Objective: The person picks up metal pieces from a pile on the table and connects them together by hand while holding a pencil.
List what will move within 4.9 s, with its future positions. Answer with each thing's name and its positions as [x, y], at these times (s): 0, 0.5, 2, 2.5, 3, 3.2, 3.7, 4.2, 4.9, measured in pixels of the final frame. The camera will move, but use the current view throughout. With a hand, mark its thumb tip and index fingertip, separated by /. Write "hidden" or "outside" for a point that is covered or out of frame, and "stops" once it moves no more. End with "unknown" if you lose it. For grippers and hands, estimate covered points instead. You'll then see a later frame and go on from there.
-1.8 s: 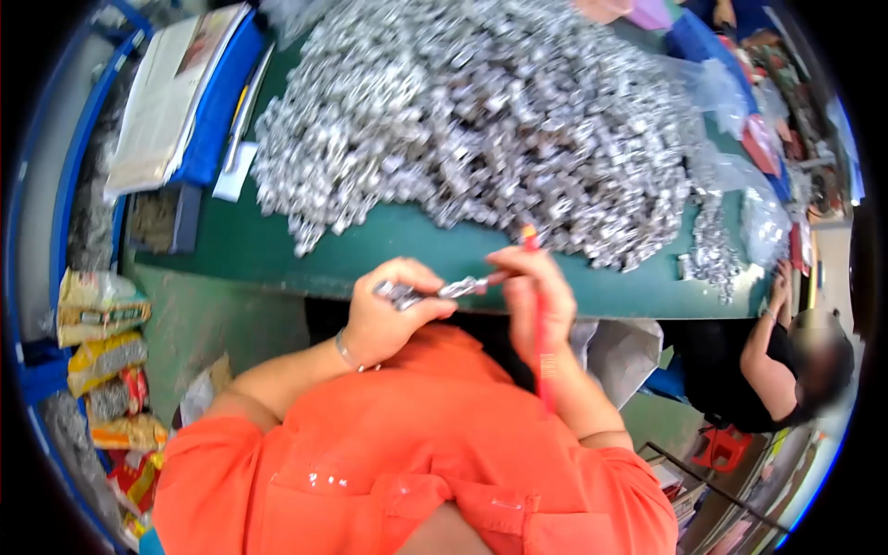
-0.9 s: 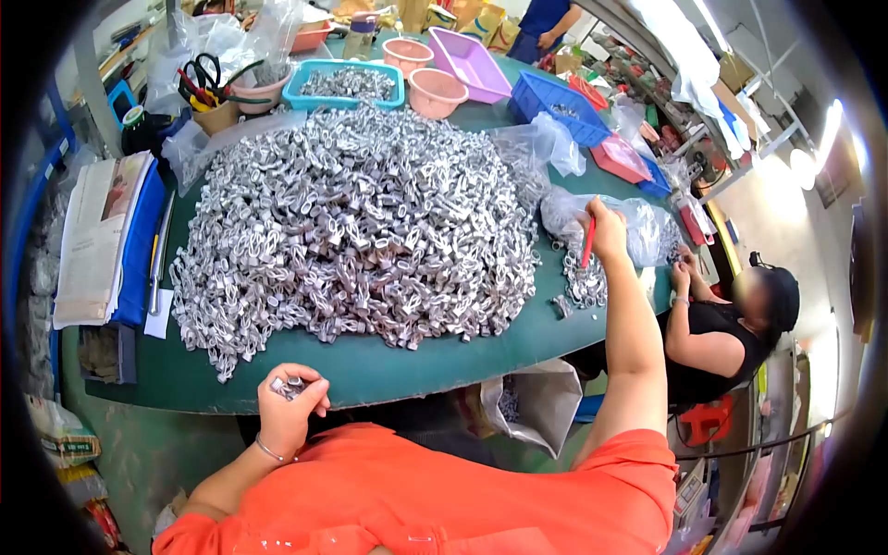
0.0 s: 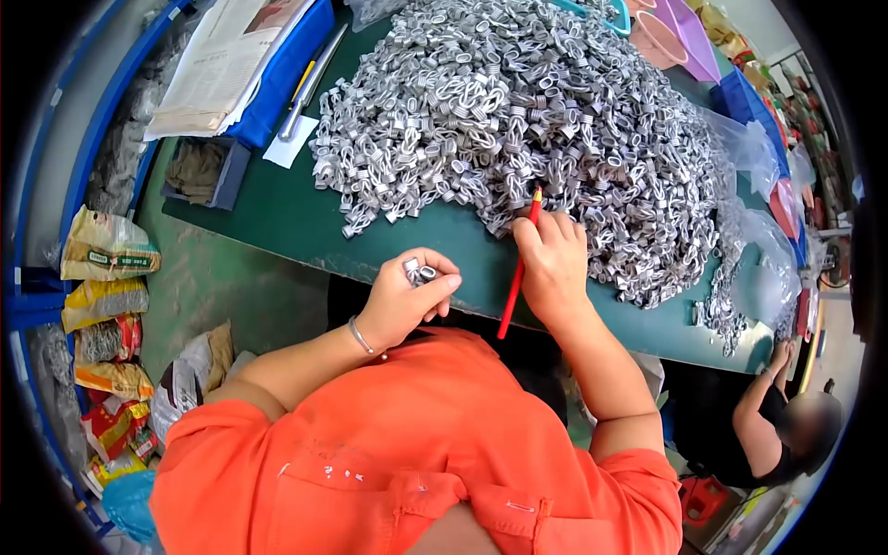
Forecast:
red pencil: [520, 266] [544, 322] [539, 270] [540, 311] [559, 315] [558, 316] [557, 321] [539, 323] [547, 321]
bunch of silver metal pieces: [418, 272] [434, 280] [442, 274] [431, 252] [431, 262] [430, 264] hidden hidden [442, 284]
silver knot-shaped metal piece: hidden hidden hidden [487, 259] [490, 271] [491, 273] [469, 272] [470, 273] [490, 287]
left hand: [455, 278]/[451, 276] [474, 297]/[469, 275] [461, 266]/[470, 260] [465, 256]/[469, 244] [469, 270]/[466, 269] [470, 271]/[463, 271] [463, 282]/[449, 277] [463, 282]/[449, 277] [475, 300]/[480, 277]
right hand: [525, 240]/[521, 232] [501, 284]/[524, 272] [519, 227]/[538, 228] [500, 278]/[524, 275] [517, 273]/[532, 272] [514, 273]/[532, 273] [517, 279]/[526, 285] [497, 282]/[505, 287] [494, 295]/[510, 279]

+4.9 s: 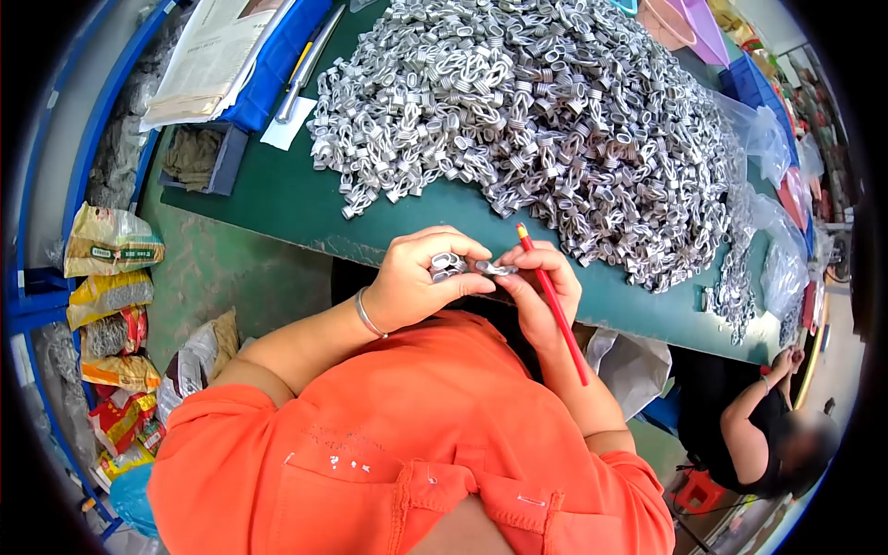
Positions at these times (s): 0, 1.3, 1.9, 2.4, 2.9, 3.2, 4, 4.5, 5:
red pencil: [555, 304] [789, 261] [724, 255] [608, 248] [585, 314] [590, 323] [596, 329] [575, 335] [587, 307]
bunch of silver metal pieces: [445, 265] [463, 263] [467, 270] [465, 260] [471, 240] [470, 251] [466, 262] [483, 281] [484, 259]
silver knot-shaped metal piece: hidden hidden hidden hidden [533, 249] [526, 262] [532, 270] [500, 276] hidden
left hand: [480, 281]/[485, 258] [496, 269]/[493, 260] [494, 272]/[493, 265] [496, 266]/[492, 260] [511, 259]/[514, 239] [507, 273]/[506, 255] [505, 277]/[508, 259] [503, 256]/[519, 257] [517, 273]/[519, 245]
right hand: [500, 277]/[517, 260] [806, 234]/[813, 238] [777, 177]/[782, 185] [612, 204]/[624, 196] [549, 264]/[580, 266] [553, 276]/[580, 268] [544, 289]/[596, 279] [540, 275]/[557, 289] [563, 254]/[583, 253]

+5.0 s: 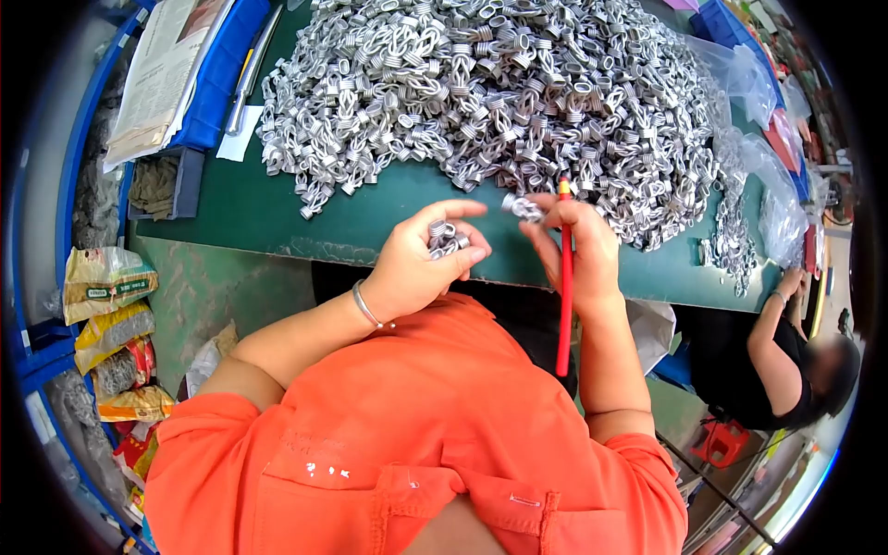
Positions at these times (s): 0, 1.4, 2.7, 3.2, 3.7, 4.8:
red pencil: [566, 277] [578, 301] [568, 288] [576, 283] [574, 297] [536, 214]
silver knot-shaped metal piece: [523, 208] [503, 249] hidden hidden hidden hidden
silver knot-shaped metal piece: hidden hidden [507, 227] [500, 241] [506, 247] hidden
left hand: [483, 250]/[482, 219] [477, 265]/[477, 244] [482, 239]/[481, 223] [481, 248]/[480, 224] [478, 251]/[477, 235] [470, 240]/[466, 233]
right hand: [533, 222]/[553, 219] [518, 263]/[573, 248] [524, 236]/[551, 237] [526, 240]/[546, 230] [526, 252]/[557, 246] [520, 164]/[547, 158]

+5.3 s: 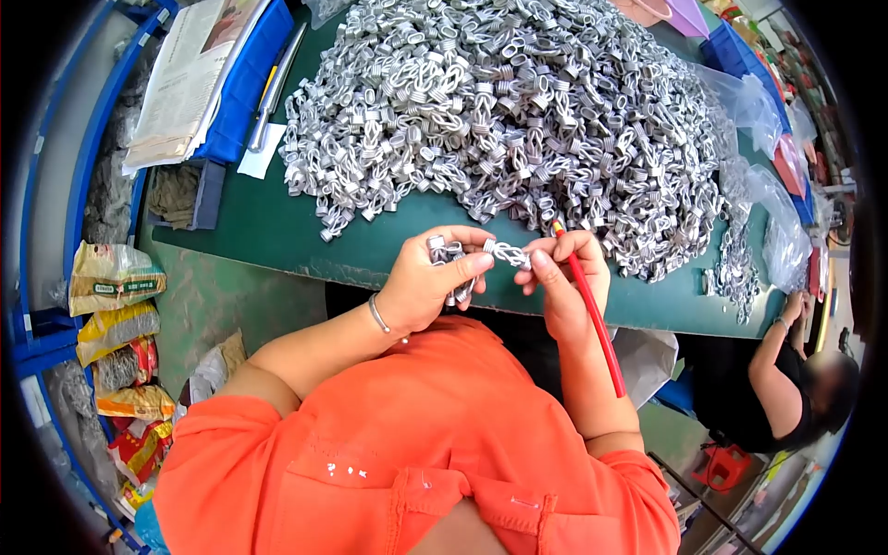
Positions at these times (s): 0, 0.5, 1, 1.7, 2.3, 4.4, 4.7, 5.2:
red pencil: [592, 309] [566, 317] [579, 313] [562, 334] [607, 316] hidden hidden hidden
bunch of silver metal pieces: [448, 259] [453, 265] [451, 269] [464, 282] [553, 279] hidden hidden hidden
left hand: [485, 254]/[489, 237] [494, 276]/[496, 257] [488, 280]/[491, 264] [486, 251]/[496, 243] [591, 307]/[590, 238] unknown
right hand: [539, 253]/[557, 253] [517, 277]/[552, 261] [529, 264]/[550, 258] [518, 273]/[551, 277] [578, 220]/[551, 212] unknown

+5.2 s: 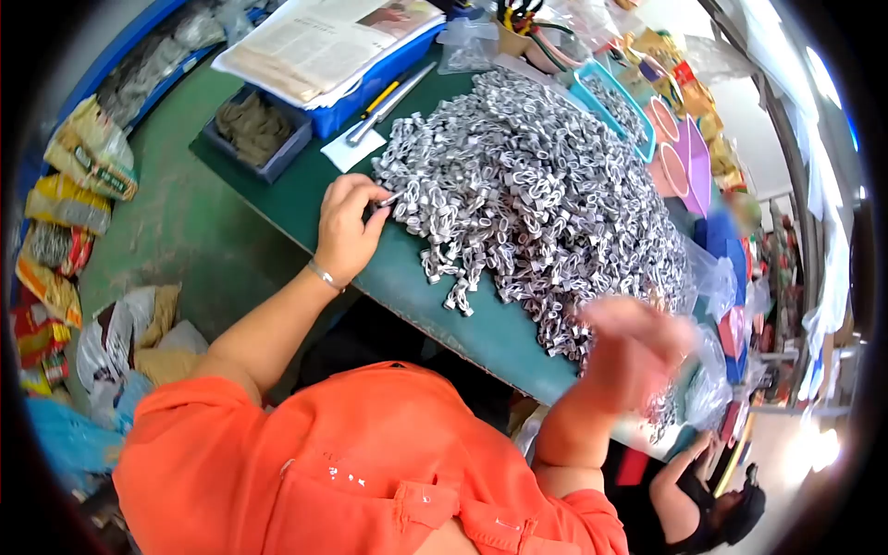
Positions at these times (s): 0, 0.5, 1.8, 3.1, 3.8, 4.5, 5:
red pencil: hidden [478, 310] [531, 375] [549, 385] [542, 390] [500, 361] [540, 367]
silver knot-shaped metal piece: hidden hidden hidden [493, 339] [506, 338] [448, 303] [463, 304]
silver knot-shaped metal piece: hidden hidden [479, 294] [479, 294] [479, 294] [479, 294] [473, 321]
left hand: [384, 212]/[381, 197] [435, 266]/[439, 242] [468, 287]/[474, 283] [474, 337]/[477, 330] [489, 344]/[503, 325] [464, 307]/[462, 309] [478, 321]/[481, 304]
right hand: [614, 391]/[639, 387] [476, 277]/[480, 268] [509, 344]/[531, 341] [517, 340]/[521, 342] [507, 354]/[541, 345] [485, 315]/[506, 317] [502, 328]/[514, 326]

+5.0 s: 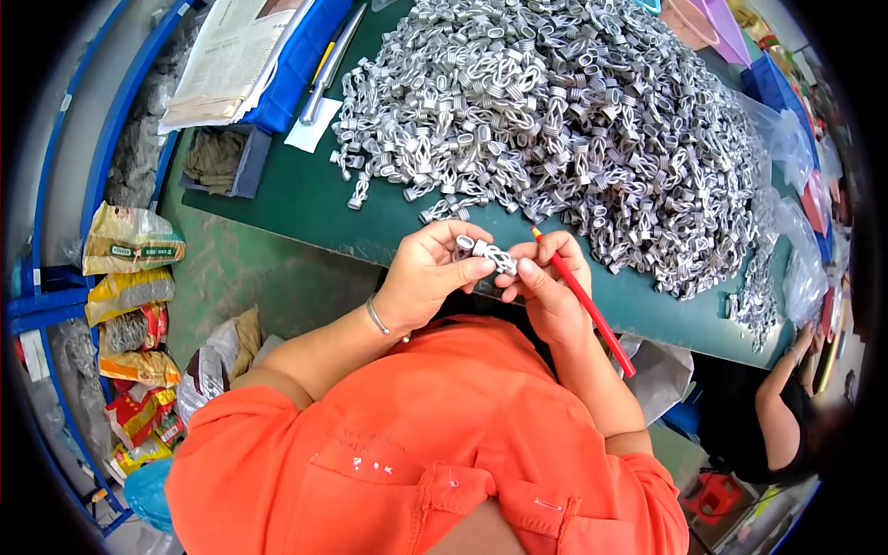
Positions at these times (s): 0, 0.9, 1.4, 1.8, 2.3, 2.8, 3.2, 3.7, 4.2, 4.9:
red pencil: [586, 301] [550, 328] [508, 271] [579, 282] [556, 299] [533, 298] [500, 272] [535, 286] [535, 299] [473, 270]
silver knot-shaped metal piece: [463, 246] [450, 263] [412, 241] [431, 243] [438, 260] [412, 263] [390, 245] [409, 255] [406, 260] [361, 240]
silver knot-shaped metal piece: [495, 258] [464, 263] hidden hidden hidden hidden hidden hidden hidden hidden
silver knot-shaped metal piece: hidden hidden [455, 222] [477, 240] [485, 258] hidden hidden hidden hidden hidden
silver knot-shaped metal piece: hidden hidden hidden [447, 222] [447, 222] [447, 222] [449, 232] [461, 250] [468, 252] hidden
left hand: [487, 262]/[488, 238] [451, 235]/[470, 230] [443, 245]/[440, 231] [459, 253]/[461, 234] [468, 274]/[470, 249] [417, 233]/[435, 225] [422, 244]/[418, 245] [444, 264]/[438, 246] [445, 272]/[442, 251] [385, 233]/[386, 230]
right hand: [523, 261]/[542, 253] [488, 273]/[516, 281] [480, 222]/[486, 221] [525, 227]/[544, 220] [500, 266]/[530, 244] [486, 248]/[508, 243] [468, 233]/[484, 225] [492, 234]/[509, 225] [479, 265]/[518, 240] [462, 230]/[455, 223]

